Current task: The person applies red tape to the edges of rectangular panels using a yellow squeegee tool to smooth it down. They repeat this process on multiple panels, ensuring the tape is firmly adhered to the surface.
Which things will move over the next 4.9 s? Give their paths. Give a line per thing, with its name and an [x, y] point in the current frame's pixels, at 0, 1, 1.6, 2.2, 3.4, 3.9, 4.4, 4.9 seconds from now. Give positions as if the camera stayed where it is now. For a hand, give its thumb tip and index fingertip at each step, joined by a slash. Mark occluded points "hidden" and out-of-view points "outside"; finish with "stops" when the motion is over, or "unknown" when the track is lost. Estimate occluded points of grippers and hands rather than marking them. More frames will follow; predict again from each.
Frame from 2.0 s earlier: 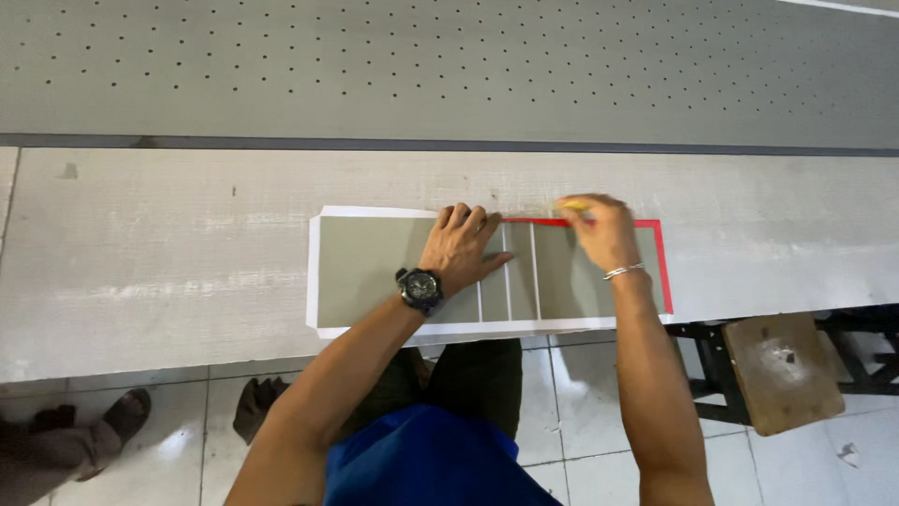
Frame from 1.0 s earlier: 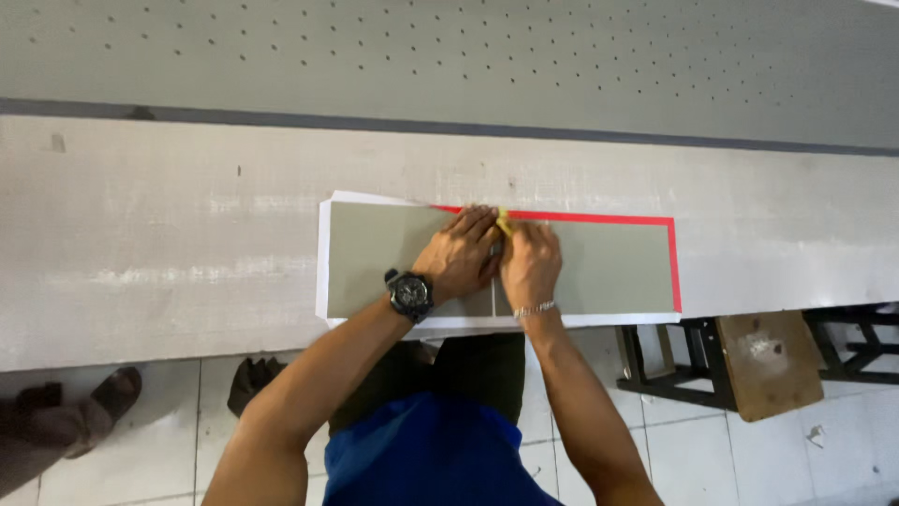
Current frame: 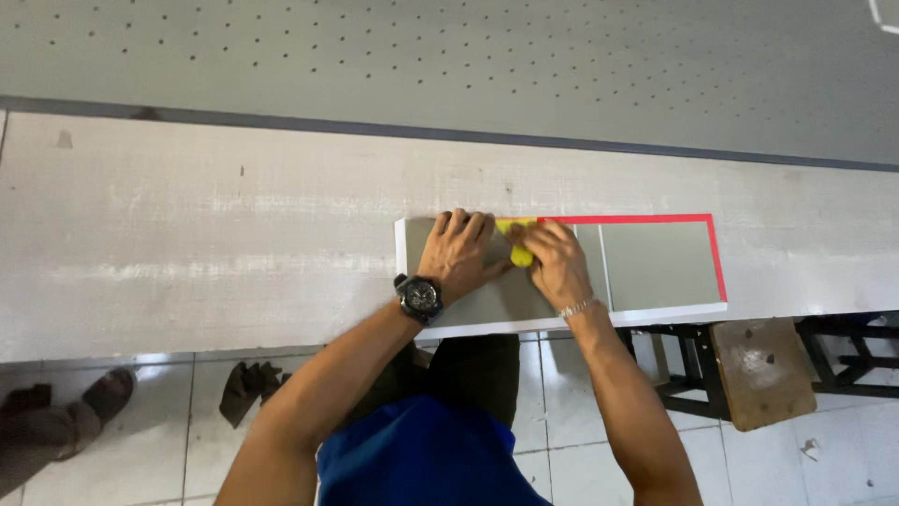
yellow plastic squeegee: [517, 239] [509, 236] [451, 252] [402, 247] [413, 238] [538, 317] [632, 287] [616, 279]
grey panel with red edging and back: [565, 270] [562, 271] [561, 270] [559, 272] hidden [385, 273] stops
left hand: [510, 268]/[492, 221] [466, 269]/[479, 230] [433, 265]/[422, 222] [415, 268]/[386, 200] unknown
right hand: [532, 253]/[516, 244] [521, 252]/[506, 238] [455, 256]/[441, 251] [417, 259]/[407, 252] [418, 257]/[421, 262] [540, 336]/[543, 334] [634, 297]/[640, 288] [615, 287]/[621, 283]

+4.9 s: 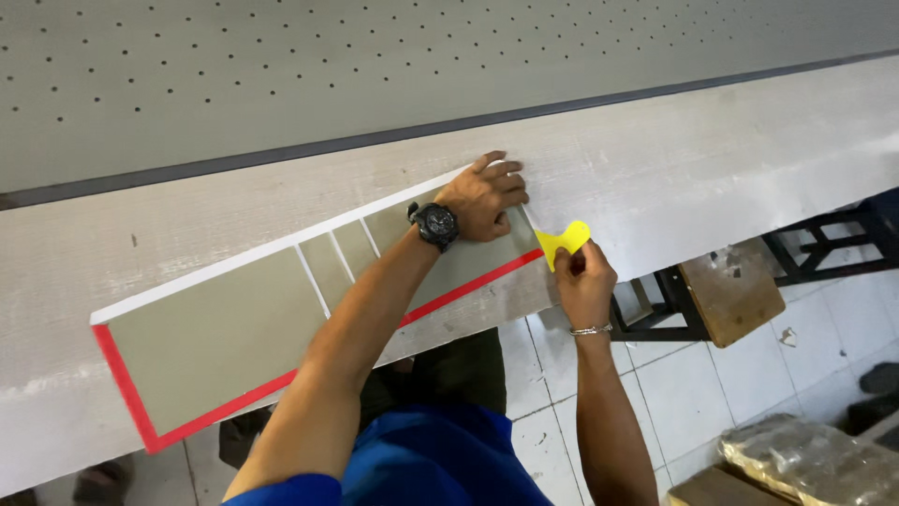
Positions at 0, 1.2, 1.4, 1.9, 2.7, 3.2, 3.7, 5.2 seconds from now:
yellow plastic squeegee: [562, 243] [546, 170] [517, 202] [559, 308] [512, 209] [583, 209] [491, 183] [468, 307]
grey panel with red edging and back: [327, 298] [334, 292] [328, 291] [323, 290] [325, 298] [321, 308] [326, 297] [312, 307]
left hand: [504, 218]/[522, 201] [498, 177]/[508, 174] [497, 173]/[502, 171] [500, 191]/[502, 196] [449, 259]/[410, 209] [449, 264]/[412, 203] [451, 261]/[420, 212] [348, 282]/[321, 225]
right hand: [562, 251]/[568, 245] [542, 179]/[550, 176] [525, 213]/[518, 205] [553, 314]/[549, 310] [518, 213]/[516, 210] [578, 213]/[585, 211] [489, 204]/[487, 193] [480, 309]/[455, 305]

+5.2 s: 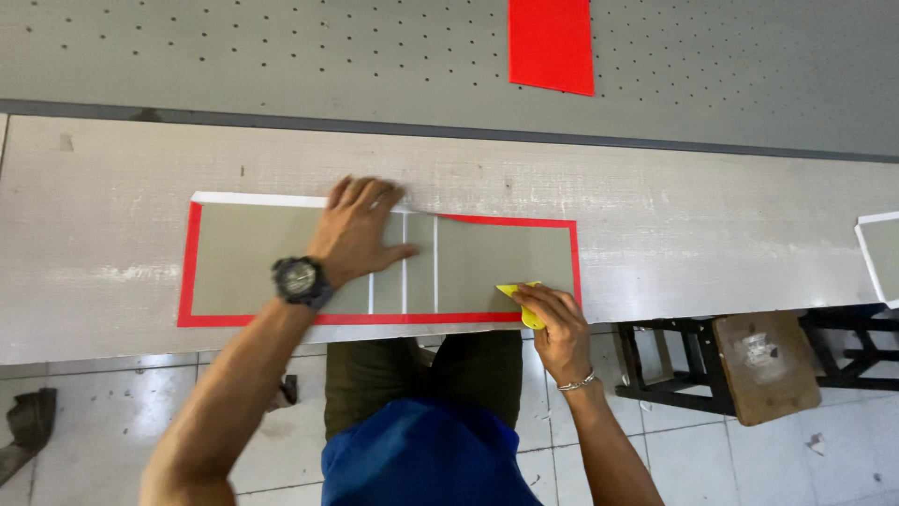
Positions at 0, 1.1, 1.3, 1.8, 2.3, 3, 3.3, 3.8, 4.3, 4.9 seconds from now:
yellow plastic squeegee: [524, 301] [625, 273] [674, 253] [535, 305] [623, 226] [536, 251] [663, 202] [505, 261] [418, 231] [435, 186]
grey panel with red edging and back: [385, 264] [499, 278] [496, 278] [496, 278] [535, 240] [537, 243] [535, 247] [533, 248] [535, 251] [540, 250]
left hand: [421, 250]/[412, 193] [511, 288]/[510, 236] [508, 288]/[508, 236] [507, 293]/[505, 238] [509, 230]/[506, 175] [486, 242]/[475, 197] [478, 259]/[471, 209] [463, 254]/[463, 211] [411, 230]/[400, 199] [401, 236]/[395, 202]
right hand: [534, 305]/[513, 295] [624, 279]/[615, 273] [669, 261]/[673, 253] [539, 305]/[524, 293] [623, 225]/[619, 219] [550, 248]/[537, 241] [655, 206]/[657, 205] [519, 259]/[498, 252] [434, 229]/[420, 221] [438, 191]/[451, 194]

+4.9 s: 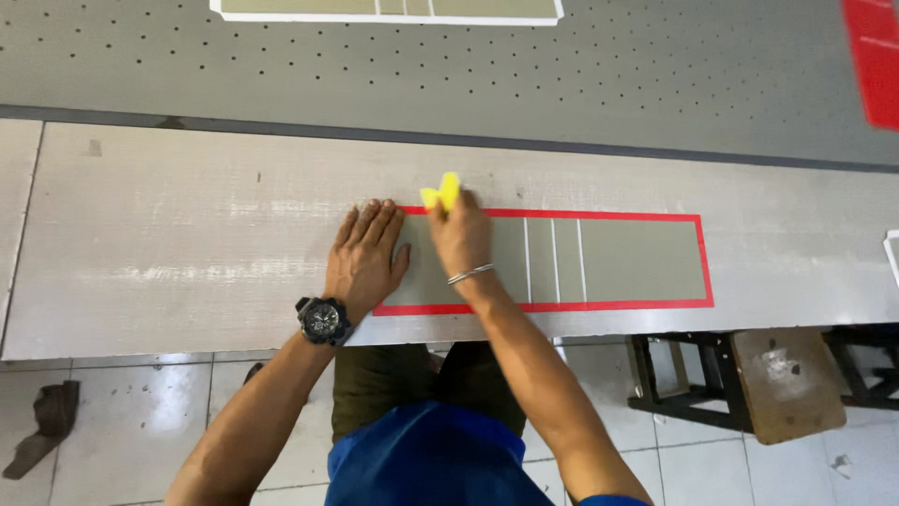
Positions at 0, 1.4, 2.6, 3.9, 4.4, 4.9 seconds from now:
yellow plastic squeegee: [442, 194] [678, 268] [683, 271] [691, 314] [687, 310] [665, 325]
grey panel with red edging and back: [545, 260] outside [722, 66] stops
grey panel with white and red edging: [389, 8] [389, 8] [600, 68] [494, 272] [494, 272] [430, 292]
left hand: [407, 244]/[402, 210] outside [573, 178]/[557, 123] outside [614, 255]/[638, 250] [568, 289]/[584, 269]
right hand: [446, 199]/[458, 202] [680, 265]/[678, 272] [679, 270]/[683, 277] [689, 310]/[689, 311] [683, 305]/[689, 305] [663, 319]/[668, 319]

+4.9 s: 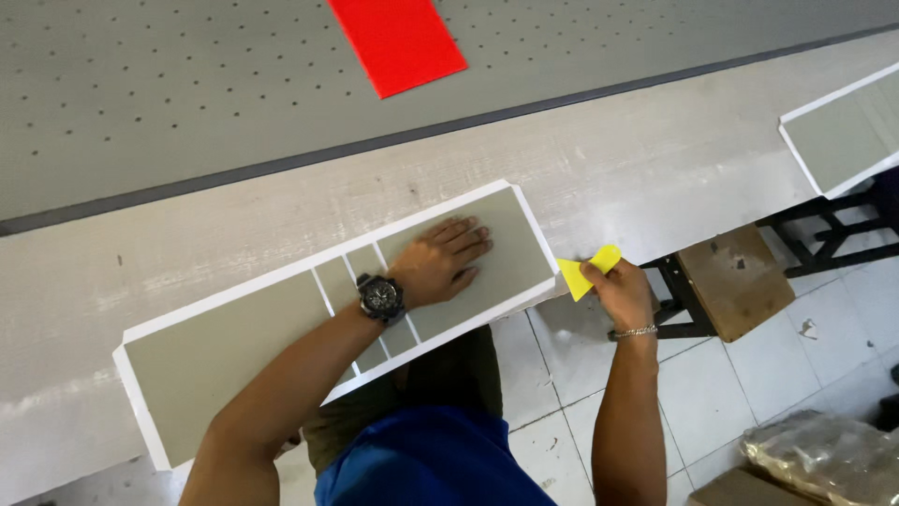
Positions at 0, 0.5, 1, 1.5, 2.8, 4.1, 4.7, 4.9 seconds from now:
yellow plastic squeegee: [587, 271] [570, 208] [551, 196] [559, 241] [574, 301] [511, 200] [602, 213] [530, 206]
grey panel with white and red edging: [344, 316] [348, 323] [347, 323] [346, 329] [341, 327] [336, 279] [323, 279] [325, 281]
left hand: [480, 269]/[490, 245] [496, 246]/[488, 242] [499, 243]/[499, 234] [517, 236]/[537, 229] [507, 205]/[515, 207] [464, 260]/[439, 216] [439, 283]/[431, 234] [441, 283]/[430, 236]
right hand: [583, 268]/[590, 265] [561, 210]/[571, 206] [542, 204]/[548, 197] [544, 253]/[551, 246] [570, 301]/[564, 296] [505, 213]/[506, 205] [599, 216]/[600, 205] [532, 217]/[530, 208]

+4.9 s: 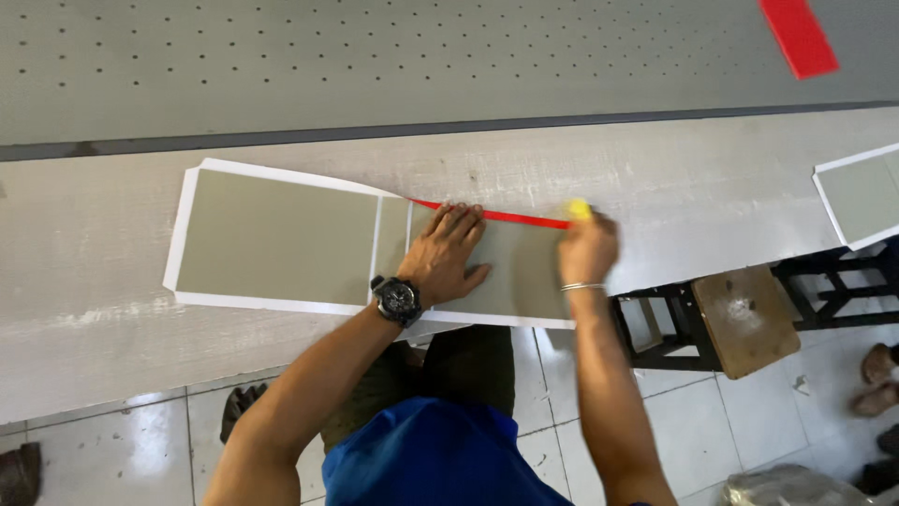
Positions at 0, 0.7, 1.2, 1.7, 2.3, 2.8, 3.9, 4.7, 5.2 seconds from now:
yellow plastic squeegee: [579, 211] [643, 231] [531, 202] [479, 213] [482, 189] [494, 274] [496, 199] [513, 191] [490, 206]
grey panel with white and red edging: [379, 249] [392, 257] [421, 259] [427, 258] [423, 262] [421, 261] [509, 248] stops
left hand: [489, 268]/[487, 221] [500, 259]/[490, 212] [491, 239]/[483, 188] [454, 240]/[434, 200] [432, 258]/[421, 220] [366, 255]/[341, 199] [452, 240]/[427, 203] [435, 265]/[420, 215] [384, 226]/[379, 182]
right hand: [579, 222]/[578, 213] [632, 235]/[634, 234] [533, 203]/[534, 197] [490, 220]/[471, 210] [495, 198]/[486, 194] [506, 271]/[485, 264] [496, 203]/[484, 196] [515, 197]/[515, 191] [483, 202]/[486, 212]

